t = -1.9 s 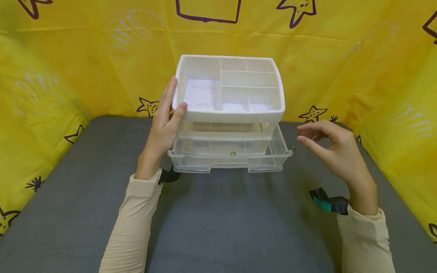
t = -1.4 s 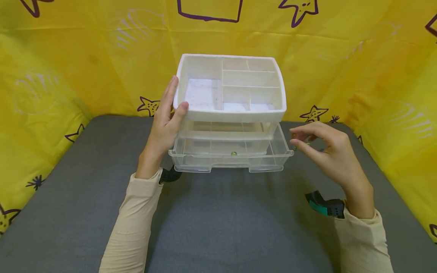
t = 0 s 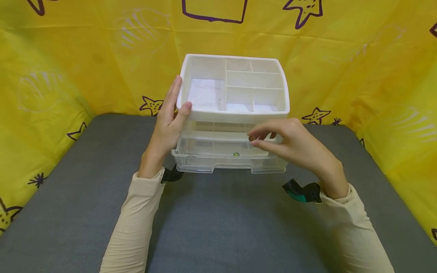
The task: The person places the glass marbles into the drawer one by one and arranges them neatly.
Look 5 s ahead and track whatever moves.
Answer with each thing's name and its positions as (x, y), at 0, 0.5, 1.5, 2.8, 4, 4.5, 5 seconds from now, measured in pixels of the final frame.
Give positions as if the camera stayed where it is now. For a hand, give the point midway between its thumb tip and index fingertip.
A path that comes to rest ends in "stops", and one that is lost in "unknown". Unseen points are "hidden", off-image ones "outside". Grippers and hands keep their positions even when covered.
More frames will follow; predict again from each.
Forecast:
amber glass marble: (252, 138) (244, 141) (241, 151) (241, 154) stops
right hand: (250, 143) (240, 146) (238, 156) (238, 153) (285, 134) (293, 130) (294, 130)

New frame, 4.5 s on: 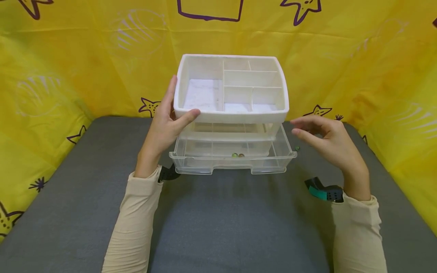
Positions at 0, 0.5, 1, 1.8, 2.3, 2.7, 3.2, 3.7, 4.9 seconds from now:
dark green glass marble: (298, 149) (298, 149) (298, 149) (298, 149) (298, 149) (298, 149) (298, 150) (298, 148) (300, 139)
right hand: (293, 130) (294, 129) (294, 133) (293, 144) (294, 148) (294, 150) (295, 153) (294, 150) (297, 140)

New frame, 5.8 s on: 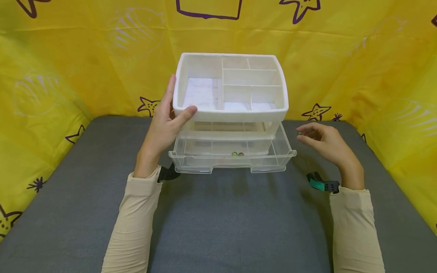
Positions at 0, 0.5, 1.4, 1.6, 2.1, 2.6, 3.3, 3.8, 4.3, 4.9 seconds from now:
dark green glass marble: (300, 133) (299, 131) (299, 124) (295, 124) (286, 128) (278, 132) (263, 134) (247, 141) (242, 143) (237, 150)
right hand: (297, 135) (296, 133) (296, 128) (293, 128) (285, 132) (277, 136) (262, 140) (246, 144) (239, 146) (238, 150)

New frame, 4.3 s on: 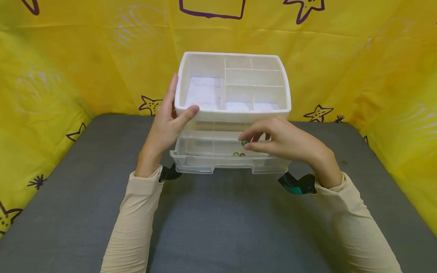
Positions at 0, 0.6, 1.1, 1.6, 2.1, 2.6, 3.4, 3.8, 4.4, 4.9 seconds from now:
dark green glass marble: (244, 143) (240, 149) (229, 154) (229, 154) (229, 154) hidden hidden hidden hidden hidden
right hand: (241, 147) (240, 150) (245, 145) (267, 141) (285, 142) (298, 147) (308, 151) (310, 150) (315, 149) (324, 151)

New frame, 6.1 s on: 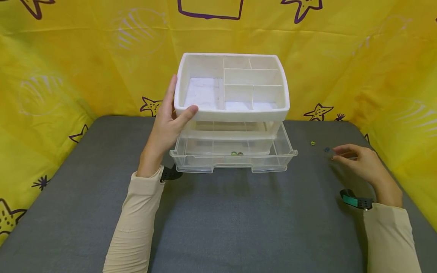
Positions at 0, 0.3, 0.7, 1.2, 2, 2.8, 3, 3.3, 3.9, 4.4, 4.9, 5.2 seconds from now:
brown glass marble: hidden hidden hidden (342, 162) (340, 163) (337, 157) (336, 157) (332, 154) (329, 150) (326, 148) (322, 146) (320, 146)
right hand: (334, 155) (336, 158) (338, 159) (340, 161) (339, 166) (335, 160) (334, 159) (331, 156) (328, 153) (324, 151) (319, 150) (317, 150)

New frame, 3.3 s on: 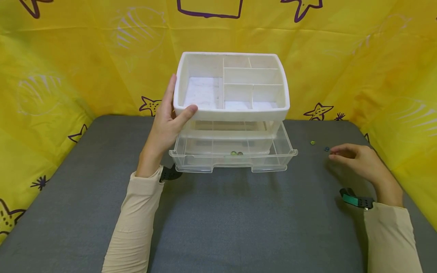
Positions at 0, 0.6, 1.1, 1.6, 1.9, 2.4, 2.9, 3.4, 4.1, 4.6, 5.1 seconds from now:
brown glass marble: (333, 153) (329, 150) (326, 147) (322, 146) (320, 146) (320, 145) (314, 143) (309, 135) (288, 128) (265, 133) (252, 143)
right hand: (331, 155) (328, 152) (324, 151) (319, 149) (317, 149) (316, 150) (311, 147) (306, 140) (286, 133) (262, 139) (249, 147)

